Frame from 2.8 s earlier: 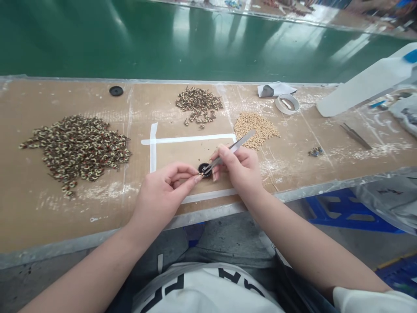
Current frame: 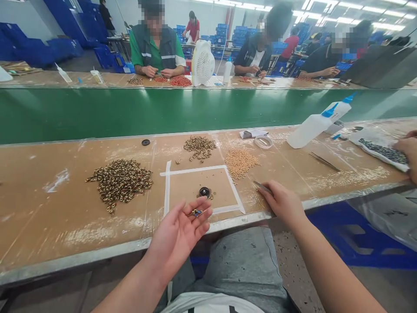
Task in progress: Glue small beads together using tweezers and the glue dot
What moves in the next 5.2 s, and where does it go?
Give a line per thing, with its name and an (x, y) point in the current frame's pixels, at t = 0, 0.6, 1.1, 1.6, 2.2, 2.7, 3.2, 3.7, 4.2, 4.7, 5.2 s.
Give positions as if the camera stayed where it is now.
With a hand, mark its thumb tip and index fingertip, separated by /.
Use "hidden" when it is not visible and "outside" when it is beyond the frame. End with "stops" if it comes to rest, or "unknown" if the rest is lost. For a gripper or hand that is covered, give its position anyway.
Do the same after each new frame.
metal tweezers: (262, 186) (250, 189) (233, 216) (257, 187) (262, 183) (250, 172) (247, 184) (230, 193) (228, 190) (231, 187) (218, 178)
small bronze bead piece: hidden hidden hidden (215, 205) (201, 195) (204, 198) (208, 204) (206, 198) (200, 191) (199, 192) (197, 199)
left hand: (189, 200)/(201, 200) (216, 212)/(215, 223) (220, 206)/(220, 225) (215, 200)/(210, 220) (201, 193)/(202, 200) (202, 195)/(203, 205) (210, 198)/(210, 204) (209, 195)/(209, 205) (205, 191)/(202, 205) (203, 191)/(201, 203) (197, 199)/(195, 213)
right hand: (260, 188)/(262, 191) (243, 191)/(243, 195) (230, 210)/(228, 210) (250, 194)/(235, 192) (245, 190)/(246, 192) (237, 176)/(238, 179) (227, 186)/(228, 193) (210, 197)/(209, 201) (209, 192)/(206, 196) (212, 186)/(209, 195) (206, 181)/(208, 189)

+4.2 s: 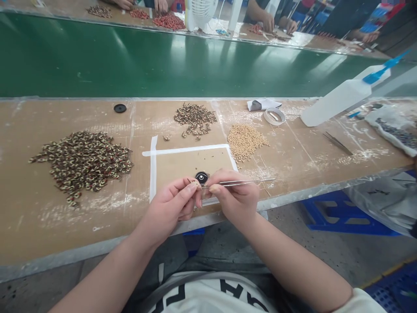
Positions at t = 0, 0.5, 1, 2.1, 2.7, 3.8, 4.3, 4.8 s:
metal tweezers: (238, 183) (243, 180) (220, 162) (223, 162) (220, 162) (219, 165) (233, 159) (230, 172)
small bronze bead piece: (195, 182) (194, 181) (192, 189) (198, 189) (199, 187) (197, 188) (174, 168) (167, 166)
left hand: (202, 182)/(198, 198) (199, 182)/(196, 195) (191, 191)/(189, 206) (196, 195)/(195, 203) (197, 195)/(197, 201) (196, 195)/(195, 201) (179, 175)/(172, 184) (146, 156)/(182, 171)
right hand: (210, 186)/(205, 189) (215, 178)/(208, 188) (203, 166)/(205, 176) (211, 160)/(211, 178) (206, 161)/(208, 179) (202, 166)/(207, 184) (217, 159)/(211, 174) (212, 179)/(206, 186)

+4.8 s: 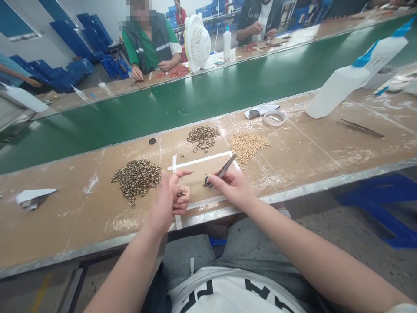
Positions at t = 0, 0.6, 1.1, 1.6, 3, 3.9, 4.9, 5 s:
metal tweezers: (223, 170) (249, 175) (275, 179) (268, 149) (276, 271) (275, 284) (270, 265) (269, 256)
small bronze bead piece: hidden hidden (220, 215) (207, 193) hidden hidden hidden hidden
left hand: (166, 166)/(191, 175) (216, 197)/(221, 205) (223, 202)/(218, 220) (209, 186)/(210, 182) (211, 251)/(216, 272) (216, 247)/(218, 277) (217, 238)/(221, 267) (217, 238)/(223, 264)
right hand: (208, 176)/(208, 183) (216, 224)/(219, 223) (250, 183)/(248, 182) (253, 150)/(254, 156) (234, 270)/(232, 276) (228, 268)/(224, 275) (232, 253)/(226, 258) (233, 247)/(228, 254)

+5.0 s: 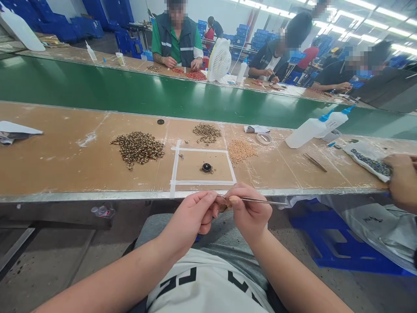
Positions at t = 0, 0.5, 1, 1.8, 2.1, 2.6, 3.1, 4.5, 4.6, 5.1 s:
metal tweezers: (254, 200) (240, 154) (219, 151) (219, 151) (218, 151) (227, 150) (232, 149) (224, 151) (224, 151) (227, 150)
small bronze bead piece: hidden hidden (196, 164) (199, 165) (199, 166) (202, 169) (207, 164) (207, 162) (207, 162) (200, 163)
left hand: (219, 189)/(217, 211) (212, 187)/(215, 189) (197, 166)/(199, 162) (199, 163)/(199, 164) (200, 165)/(199, 165) (205, 168)/(203, 168) (208, 163)/(204, 162) (210, 165)/(202, 165) (209, 165)/(201, 165) (201, 165)/(195, 162)
right hand: (230, 196)/(225, 200) (232, 151)/(226, 164) (210, 149)/(210, 161) (210, 149)/(210, 161) (209, 150)/(210, 161) (222, 146)/(218, 158) (229, 142)/(226, 154) (216, 148)/(213, 159) (215, 148)/(213, 159) (223, 143)/(217, 155)

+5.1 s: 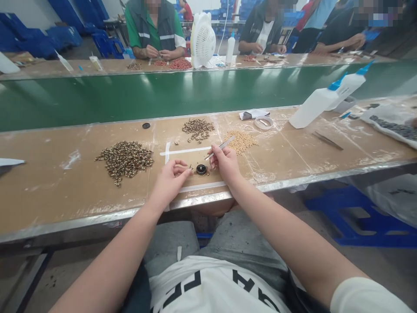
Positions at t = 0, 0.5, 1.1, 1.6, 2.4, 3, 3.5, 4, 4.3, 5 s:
metal tweezers: (219, 149) (217, 151) (246, 144) (244, 149) (222, 157) (254, 158) (230, 181) (283, 162) (306, 155) (262, 161)
small bronze bead piece: (191, 168) (172, 160) hidden hidden (172, 161) stops
left hand: (193, 170)/(187, 167) (172, 160)/(168, 161) (185, 161)/(184, 153) (188, 162)/(192, 157) (184, 161)/(197, 168) (161, 159)/(186, 153) (175, 166)/(203, 157) (178, 168)/(200, 156) (174, 164)/(188, 155) (185, 174)/(191, 186)
right hand: (211, 142)/(209, 155) (211, 143)/(208, 155) (239, 136)/(234, 148) (234, 149)/(237, 159) (206, 157)/(205, 168) (237, 157)/(235, 163) (208, 180)/(203, 188) (264, 166)/(257, 170) (296, 143)/(283, 149) (249, 160)/(247, 165)

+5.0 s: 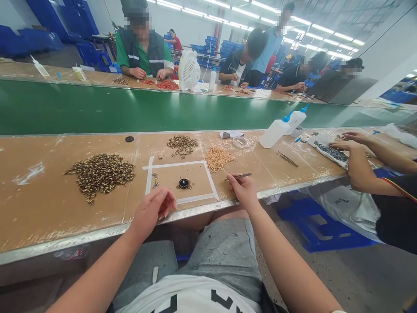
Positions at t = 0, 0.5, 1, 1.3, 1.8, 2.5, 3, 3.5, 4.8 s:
metal tweezers: (238, 177) (223, 220) (222, 222) (223, 209) (227, 204) (227, 206) (227, 203) (216, 198) (198, 165)
left hand: (169, 189)/(174, 201) (194, 206)/(193, 223) (191, 207)/(190, 222) (193, 208)/(194, 219) (189, 207)/(193, 224) (193, 210)/(197, 231) (194, 213)/(194, 231) (196, 217)/(194, 232) (187, 141)/(191, 133)
right hand: (227, 175)/(226, 181) (200, 221)/(194, 222) (198, 221)/(192, 223) (207, 207)/(203, 218) (208, 204)/(205, 216) (204, 208)/(207, 231) (210, 201)/(207, 216) (203, 198)/(202, 215) (186, 165)/(188, 176)

